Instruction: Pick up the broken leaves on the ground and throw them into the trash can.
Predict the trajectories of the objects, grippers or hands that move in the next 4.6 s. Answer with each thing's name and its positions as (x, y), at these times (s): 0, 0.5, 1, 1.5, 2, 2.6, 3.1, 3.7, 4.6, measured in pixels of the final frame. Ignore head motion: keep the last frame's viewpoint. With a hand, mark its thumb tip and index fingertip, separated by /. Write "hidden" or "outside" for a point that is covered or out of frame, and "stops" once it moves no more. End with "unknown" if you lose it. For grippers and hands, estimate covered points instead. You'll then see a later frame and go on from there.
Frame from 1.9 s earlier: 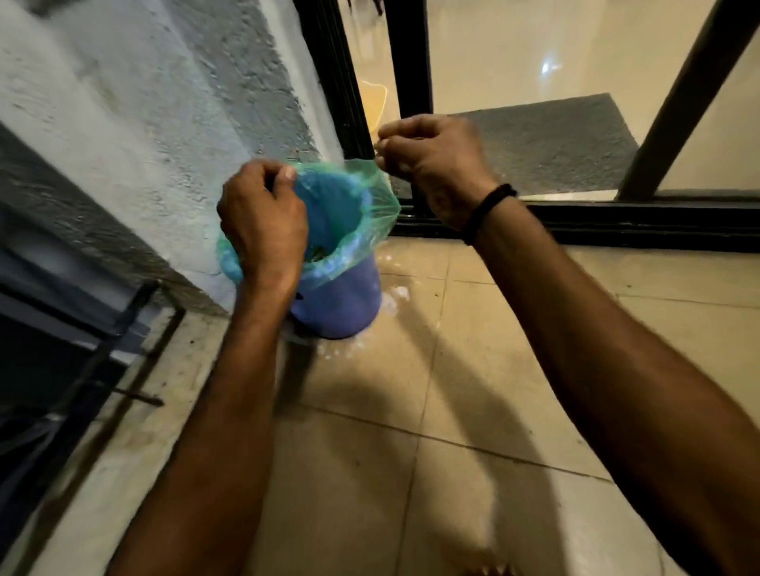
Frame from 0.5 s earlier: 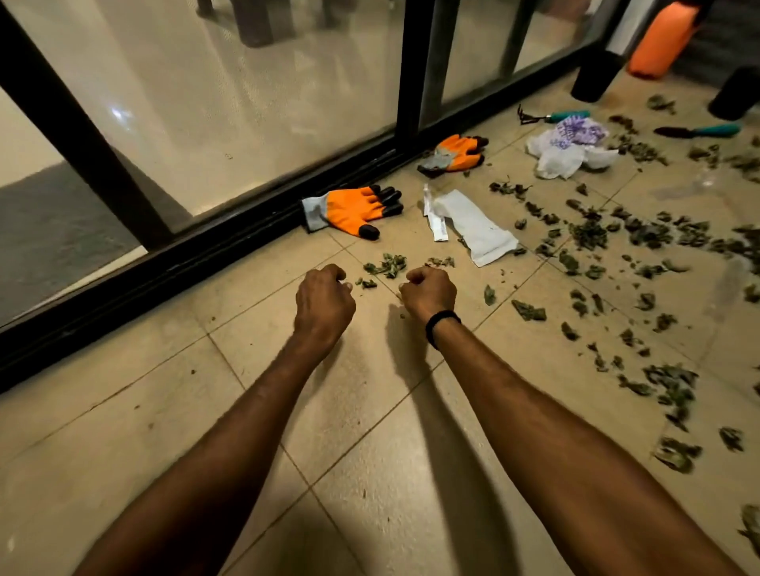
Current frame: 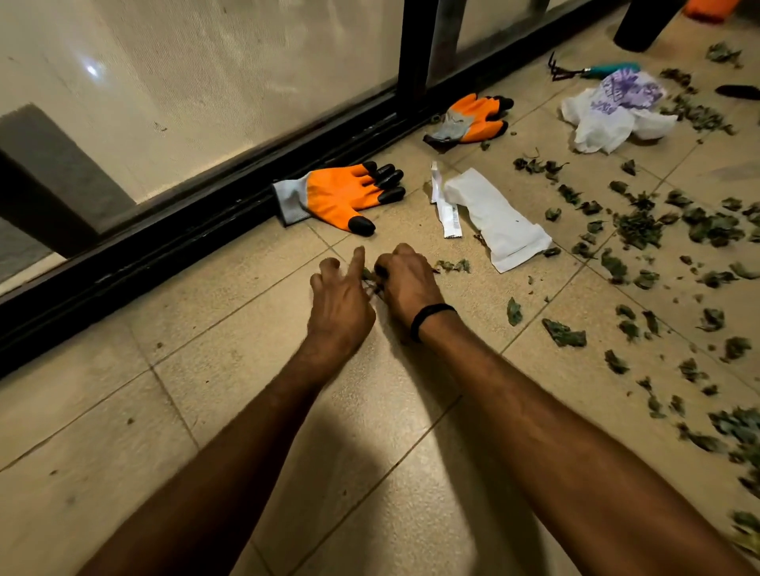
small bunch of leaf scraps: (379, 273) (463, 262) (435, 271) (391, 321) outside hidden hidden hidden hidden
small leaf fragment: (369, 286) (372, 288) (373, 295) (307, 305) hidden hidden hidden hidden hidden
left hand: (363, 294)/(358, 247) (362, 290)/(369, 284) (361, 295)/(369, 286) (293, 312)/(293, 301) outside unknown
right hand: (389, 272)/(382, 275) (452, 267)/(455, 255) (435, 264)/(435, 268) (375, 307)/(378, 302) outside unknown

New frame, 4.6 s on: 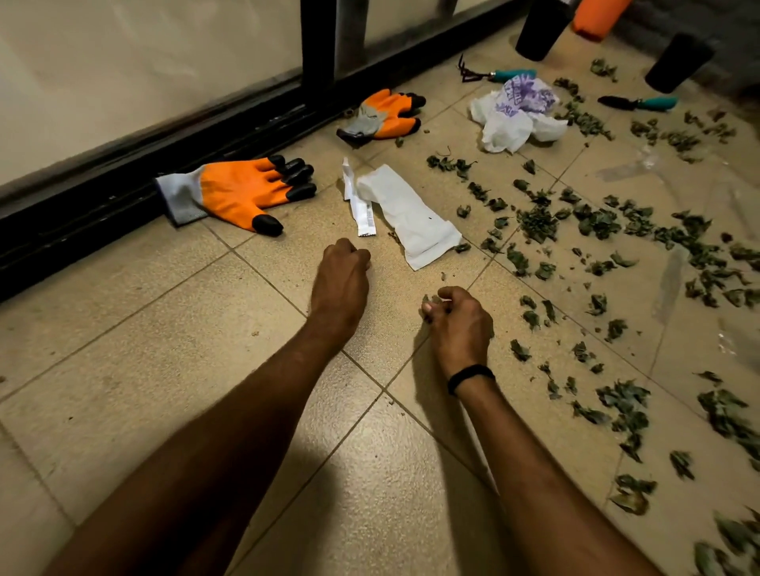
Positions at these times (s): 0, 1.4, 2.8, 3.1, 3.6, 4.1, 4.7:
clump of broken green leaves: (474, 327) (474, 327) (474, 327) (474, 327) (505, 348) (534, 367) (577, 406)
clump of curled dry leaves: (632, 494) (632, 494) (632, 494) (632, 494) (621, 480) (612, 467) (708, 554)

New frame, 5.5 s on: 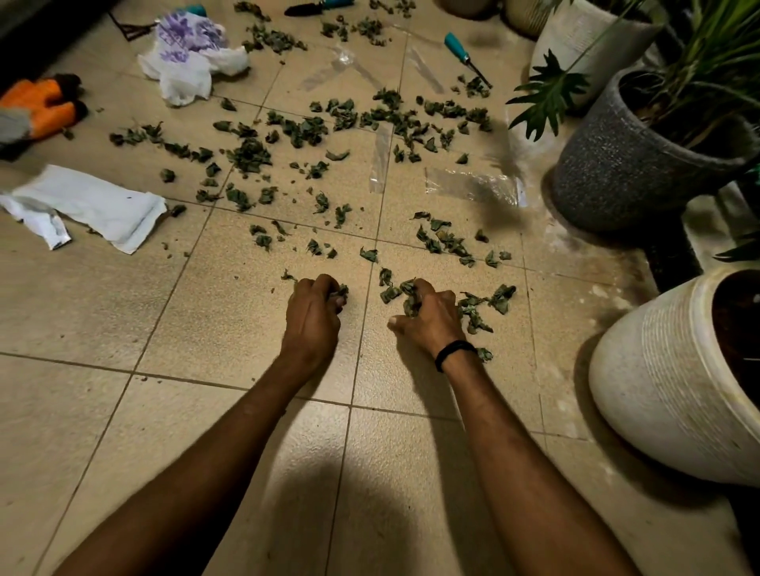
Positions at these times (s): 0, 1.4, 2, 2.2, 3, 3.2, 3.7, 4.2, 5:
clump of broken green leaves: (341, 291) outside hidden hidden hidden hidden hidden hidden hidden
clump of curled dry leaves: (411, 298) outside hidden hidden hidden hidden hidden hidden hidden
left hand: (328, 298)/(335, 294) outside unknown
right hand: (391, 315)/(416, 283) outside unknown

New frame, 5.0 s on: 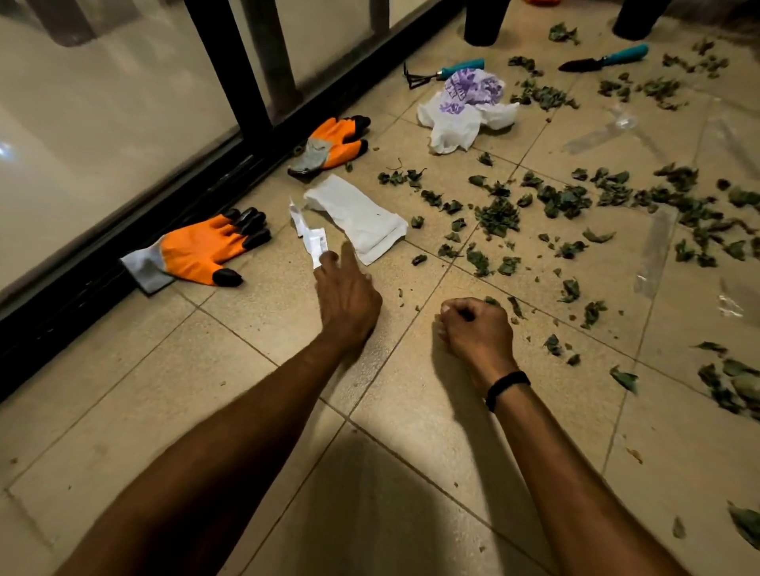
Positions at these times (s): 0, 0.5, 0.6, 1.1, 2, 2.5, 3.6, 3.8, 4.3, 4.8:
handful of broken green leaves: (477, 260) (477, 260) (477, 260) (462, 254) (485, 300) hidden (524, 384) (533, 385) (557, 389) (682, 478)
handful of dry leaf scraps: (419, 259) (448, 265) (453, 266) (483, 273) (566, 287) (512, 317) (616, 357) (633, 371) (671, 424) outside
left hand: (366, 277)/(345, 245) (357, 273)/(359, 272) (374, 277)/(374, 275) (460, 251)/(456, 237) (482, 298)/(486, 284) (487, 318)/(497, 314) (524, 386)/(519, 385) (520, 376)/(519, 375) (557, 394)/(559, 387) (703, 496)/(706, 498)
right hand: (446, 306)/(442, 303) (423, 276)/(414, 278) (438, 269)/(430, 268) (483, 271)/(479, 271) (554, 291)/(552, 285) (516, 314)/(510, 318) (612, 357)/(603, 351) (619, 379)/(623, 366) (650, 412)/(649, 409) outside

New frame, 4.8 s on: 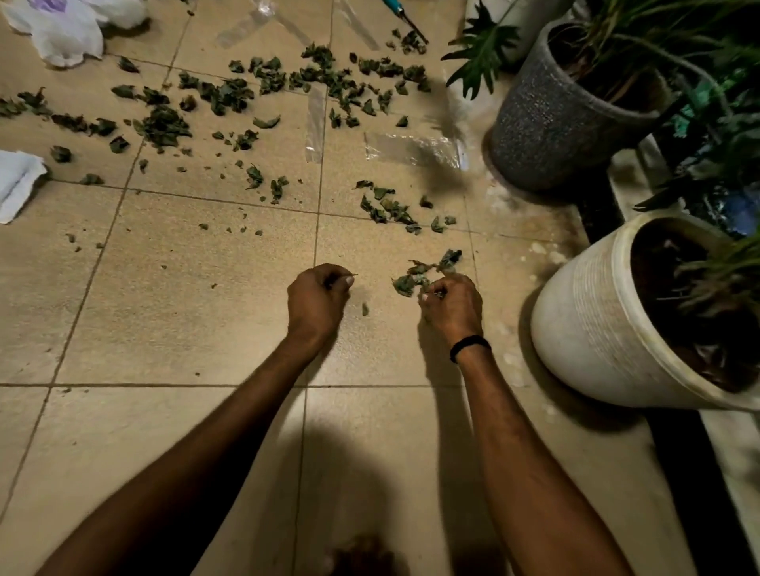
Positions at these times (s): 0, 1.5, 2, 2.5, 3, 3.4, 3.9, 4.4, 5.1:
handful of broken green leaves: (349, 277) (372, 298) hidden hidden hidden hidden hidden (134, 297) hidden
handful of dry leaf scraps: (432, 289) (418, 267) (459, 266) (449, 275) (467, 277) (483, 274) (434, 275) (218, 256) hidden
left hand: (354, 279)/(357, 280) (357, 298)/(369, 292) (395, 296)/(405, 284) (400, 294)/(416, 288) (426, 257)/(415, 246) (372, 247)/(373, 250) (324, 250)/(325, 256) (59, 266)/(90, 283) unknown
right hand: (429, 299)/(428, 296) (408, 271)/(412, 268) (459, 271)/(459, 258) (453, 273)/(449, 270) (471, 275)/(474, 270) (488, 273)/(487, 269) (443, 276)/(434, 272) (203, 256)/(190, 247) unknown

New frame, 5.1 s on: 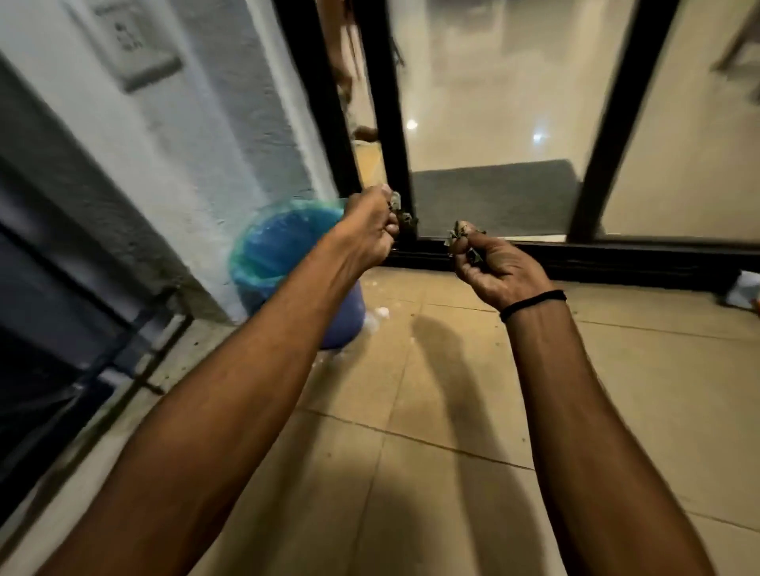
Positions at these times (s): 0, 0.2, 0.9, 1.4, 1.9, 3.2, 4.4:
handful of broken green leaves: (398, 208) (300, 222) hidden hidden hidden hidden hidden
handful of dry leaf scraps: (458, 238) (374, 219) hidden hidden hidden hidden hidden
left hand: (386, 199)/(386, 196) (290, 213)/(290, 207) (250, 188)/(272, 220) (236, 185)/(260, 211) (479, 200)/(492, 220) unknown
right hand: (459, 232)/(455, 228) (372, 209)/(370, 206) (299, 192)/(304, 200) (304, 191)/(299, 193) (536, 225)/(538, 224) unknown

